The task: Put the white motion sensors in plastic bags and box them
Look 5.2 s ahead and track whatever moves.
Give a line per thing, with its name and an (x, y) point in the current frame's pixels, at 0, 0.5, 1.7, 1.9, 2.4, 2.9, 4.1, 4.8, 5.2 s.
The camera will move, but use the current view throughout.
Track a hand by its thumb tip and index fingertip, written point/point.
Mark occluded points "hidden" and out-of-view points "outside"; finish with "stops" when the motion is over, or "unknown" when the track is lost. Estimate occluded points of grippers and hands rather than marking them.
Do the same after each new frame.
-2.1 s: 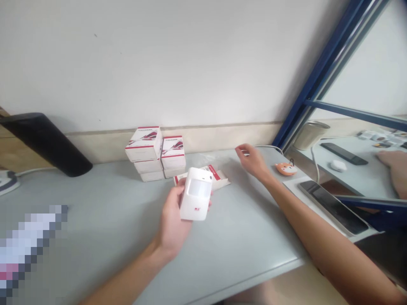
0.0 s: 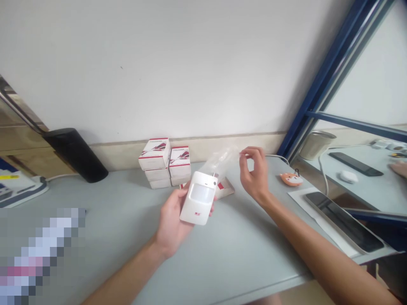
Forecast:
white motion sensor: (199, 198) (196, 194) (216, 191) (216, 192) (218, 196) (214, 194) (184, 179) (194, 178) (203, 183)
clear plastic bag: (221, 161) (206, 163) (223, 186) (220, 183) (220, 192) (214, 190) (188, 179) (196, 178) (205, 181)
left hand: (191, 189)/(208, 186) (187, 185)/(193, 170) (211, 202)/(207, 180) (213, 200)/(208, 183) (221, 211)/(213, 187) (222, 212)/(214, 190) (190, 178)/(190, 165) (195, 178)/(187, 161) (204, 194)/(184, 163)
right hand: (243, 156)/(240, 156) (231, 165)/(228, 168) unknown

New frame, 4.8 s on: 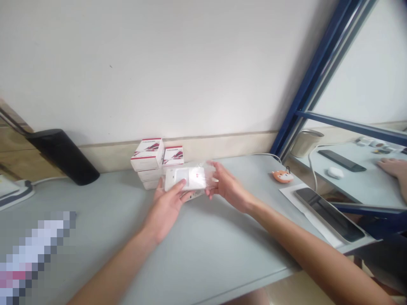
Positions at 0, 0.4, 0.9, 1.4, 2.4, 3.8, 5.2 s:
white motion sensor: (186, 179) (196, 183) (192, 191) (194, 202) (192, 178) (185, 188) (224, 165)
clear plastic bag: (189, 178) (197, 181) (194, 189) (196, 200) (193, 179) (186, 188) (224, 165)
red and white sensor box: (193, 194) (193, 194) (193, 194) (193, 194) (193, 194) (193, 194) (198, 182)
left hand: (187, 178)/(180, 162) (197, 194)/(176, 164) (204, 197)/(200, 180) (206, 192)/(199, 185) (177, 176)/(190, 179) (172, 172)/(176, 196) (185, 193)/(190, 198)
right hand: (212, 166)/(204, 167) (213, 169)/(219, 172) (210, 174)/(215, 181) (208, 181)/(213, 186) (212, 173)/(213, 178) (198, 199)/(201, 181) (216, 165)/(233, 156)

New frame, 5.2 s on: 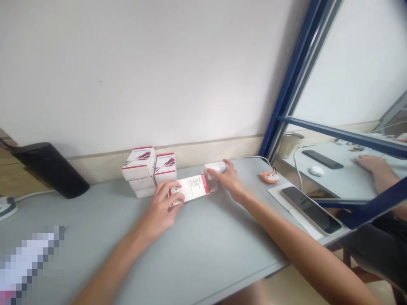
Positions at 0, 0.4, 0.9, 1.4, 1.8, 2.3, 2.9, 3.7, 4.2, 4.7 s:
red and white sensor box: (190, 188) (186, 188) (190, 189) (185, 187) (190, 199) (192, 198) (193, 195) (186, 191) (181, 167) (157, 158)
left hand: (178, 199)/(182, 204) (177, 199)/(184, 195) (183, 202)/(188, 188) (185, 201)/(180, 180) (191, 204)/(185, 182) (191, 205)/(188, 188) (188, 201)/(181, 180) (182, 196)/(175, 181) (121, 177)/(114, 168) (126, 175)/(143, 167)
right hand: (208, 170)/(224, 160) (204, 177)/(219, 161) (206, 171)/(215, 161) (197, 192)/(192, 170) (200, 196)/(190, 179) (200, 180)/(202, 180) (199, 186)/(192, 177) (192, 199)/(192, 172) (190, 183)/(190, 166) (172, 172)/(163, 157)

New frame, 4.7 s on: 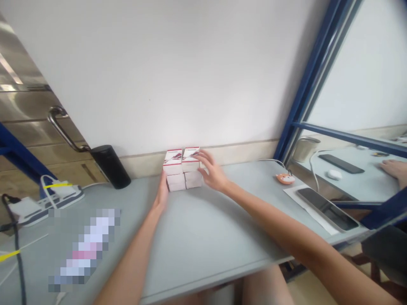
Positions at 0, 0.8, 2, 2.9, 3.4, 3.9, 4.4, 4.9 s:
red and white sensor box: (191, 158) (253, 149) (262, 144) (250, 151) stops
red and white sensor box: (173, 161) (233, 154) (218, 152) (208, 177) (208, 179) (207, 180) (200, 182) (201, 181)
stack of red and white boxes: (184, 178) (240, 170) (245, 166) stops
left hand: (165, 170)/(175, 165) (234, 173)/(221, 156) (216, 156)/(211, 154) (210, 189)/(199, 168) (204, 190)/(208, 182) (203, 192)/(200, 167) (198, 191)/(204, 173) (199, 190)/(204, 172)
right hand: (201, 169)/(194, 157) (258, 151)/(249, 148) (253, 151)/(250, 145) (211, 182)/(208, 170) (224, 169)/(218, 168) (224, 180)/(216, 180) (215, 182)/(215, 184) (213, 180)/(211, 176)

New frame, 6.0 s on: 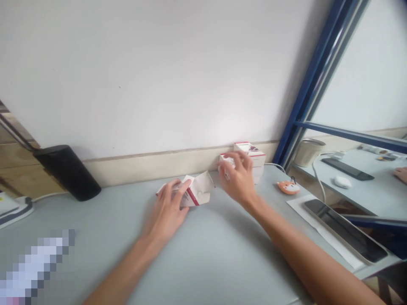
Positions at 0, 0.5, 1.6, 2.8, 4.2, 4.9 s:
red and white sensor box: (189, 191) (184, 192) (184, 186) (189, 187) (184, 193) (174, 201)
white motion sensor: hidden hidden (185, 183) (189, 185) (216, 174) (202, 196)
clear plastic bag: hidden hidden hidden hidden (218, 172) (204, 189)
small white accessory packet: hidden hidden (196, 187) (250, 153) hidden hidden
left hand: (181, 203)/(189, 183) (180, 202)/(188, 182) (180, 199)/(177, 175) (181, 200)/(181, 177) (183, 202)/(186, 178) (196, 193)/(207, 190)
right hand: (224, 170)/(217, 165) (200, 194)/(199, 196) (202, 193)/(194, 188) (241, 156)/(240, 157) (231, 158)/(230, 165) (214, 167)/(209, 171)

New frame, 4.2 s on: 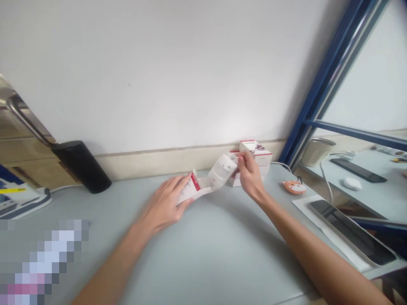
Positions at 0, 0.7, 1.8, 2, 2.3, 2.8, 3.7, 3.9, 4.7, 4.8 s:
red and white sensor box: (189, 189) (180, 196) stops
white motion sensor: (221, 171) (207, 192) (213, 203) (214, 205) (214, 204) (207, 205) (208, 204) (205, 205) (207, 213) (208, 214)
clear plastic bag: (223, 169) (209, 185) (223, 171) (251, 140) (242, 150) stops
left hand: (189, 197)/(192, 174) (202, 189)/(212, 186) (214, 202)/(217, 195) (216, 207)/(216, 194) (218, 207)/(216, 191) (214, 203)/(214, 192) (202, 199)/(212, 186) (201, 198)/(212, 187) (201, 202)/(217, 218) (201, 202)/(217, 215)
right hand: (236, 156)/(235, 162) (220, 164)/(215, 168) (239, 153)/(239, 150) (266, 149)/(264, 147) (253, 158)/(243, 157) (250, 165)/(239, 158) (210, 177)/(208, 190) (209, 178)/(210, 193) unknown

